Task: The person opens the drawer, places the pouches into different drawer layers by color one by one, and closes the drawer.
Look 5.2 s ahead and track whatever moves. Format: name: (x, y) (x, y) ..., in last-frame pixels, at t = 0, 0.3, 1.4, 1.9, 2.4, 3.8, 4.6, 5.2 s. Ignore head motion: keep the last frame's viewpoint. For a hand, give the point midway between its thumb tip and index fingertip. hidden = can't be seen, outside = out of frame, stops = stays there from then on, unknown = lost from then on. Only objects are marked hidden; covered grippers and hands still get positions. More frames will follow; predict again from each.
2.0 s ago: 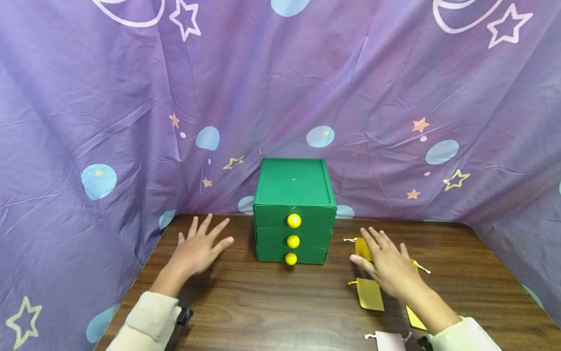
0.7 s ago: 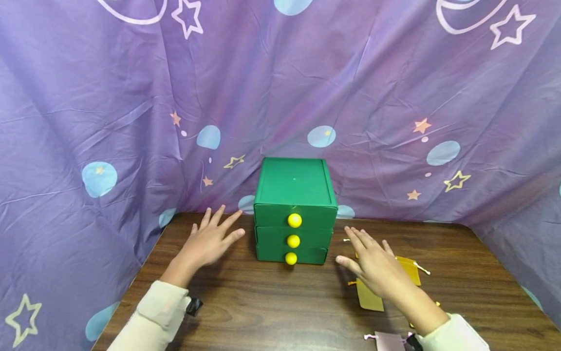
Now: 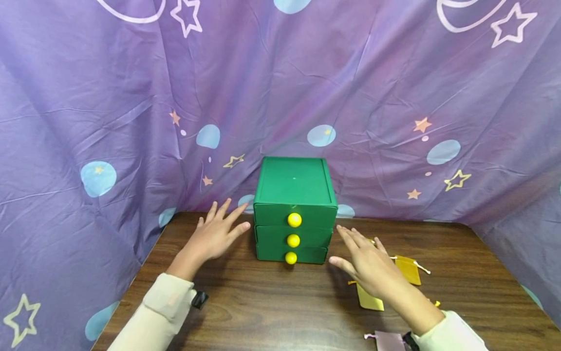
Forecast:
left hand: (256, 211) (259, 206) (267, 186) (276, 176) (285, 178) stops
right hand: (341, 240) (337, 241) (336, 241) (335, 241) (334, 240) (306, 224) (301, 218) (298, 215)

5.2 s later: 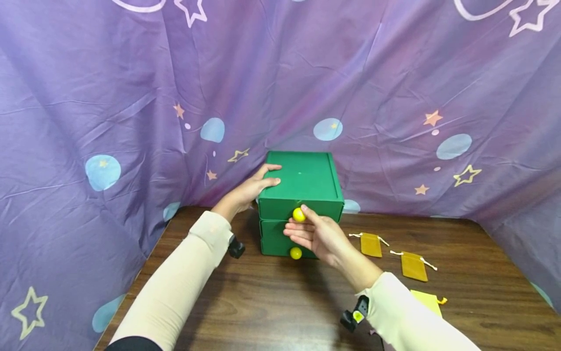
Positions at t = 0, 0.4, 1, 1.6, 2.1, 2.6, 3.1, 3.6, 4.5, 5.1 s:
green drawer with yellow knob: (300, 210) (300, 210) (300, 214) (300, 216) (300, 219) (300, 223) (300, 224) (300, 228) (300, 231) (300, 233)
right hand: (303, 211) (303, 213) (304, 218) (303, 222) (303, 226) (302, 232) (302, 236) (302, 239) (303, 245) (303, 249)

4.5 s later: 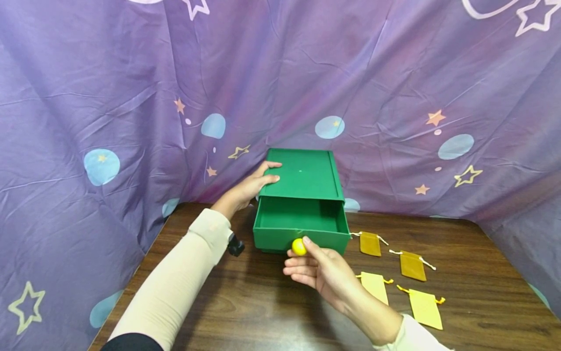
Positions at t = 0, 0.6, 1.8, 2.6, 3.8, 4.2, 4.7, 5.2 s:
right hand: (303, 244) (304, 247) (304, 251) (321, 258) (357, 258) (366, 256) (375, 252) (378, 250)

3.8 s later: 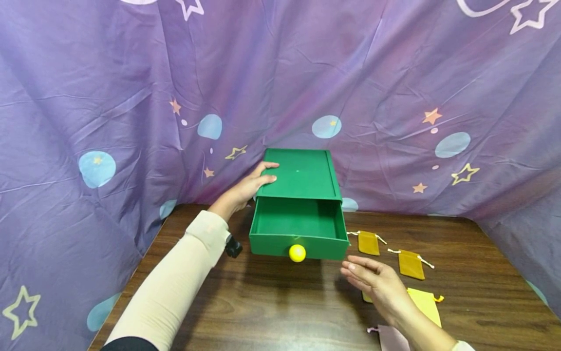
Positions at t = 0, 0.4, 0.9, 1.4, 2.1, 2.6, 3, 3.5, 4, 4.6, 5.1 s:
right hand: (355, 257) (364, 255) (373, 252) (376, 249) (377, 240) (377, 238) (376, 236) (375, 240) stops

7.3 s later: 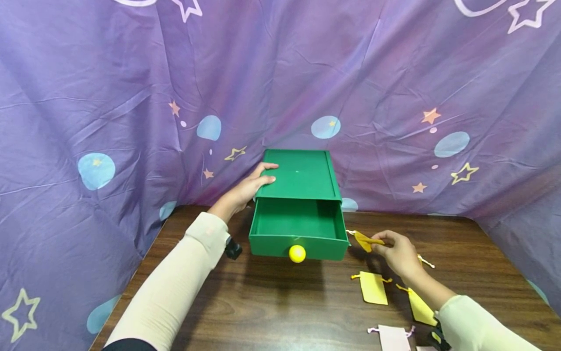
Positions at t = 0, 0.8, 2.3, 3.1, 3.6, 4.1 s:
mustard yellow drawstring pouch: (366, 241) (371, 238) (368, 230) (361, 225) (350, 220) (335, 218)
right hand: (377, 242) (382, 238) (379, 230) (373, 224) (363, 221) (348, 220)

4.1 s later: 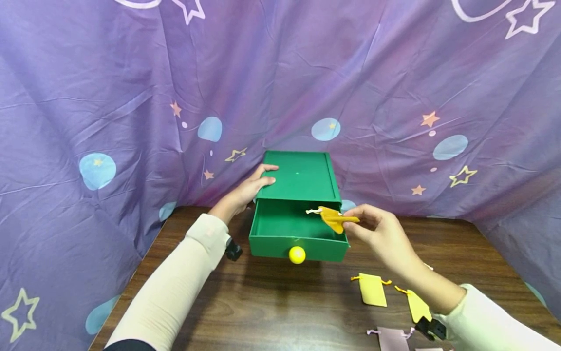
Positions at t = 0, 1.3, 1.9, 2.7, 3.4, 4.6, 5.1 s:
mustard yellow drawstring pouch: (335, 219) (294, 218) (286, 216) (276, 226) stops
right hand: (348, 221) (311, 216) (301, 214) (289, 224) (291, 229) (288, 225) (292, 222)

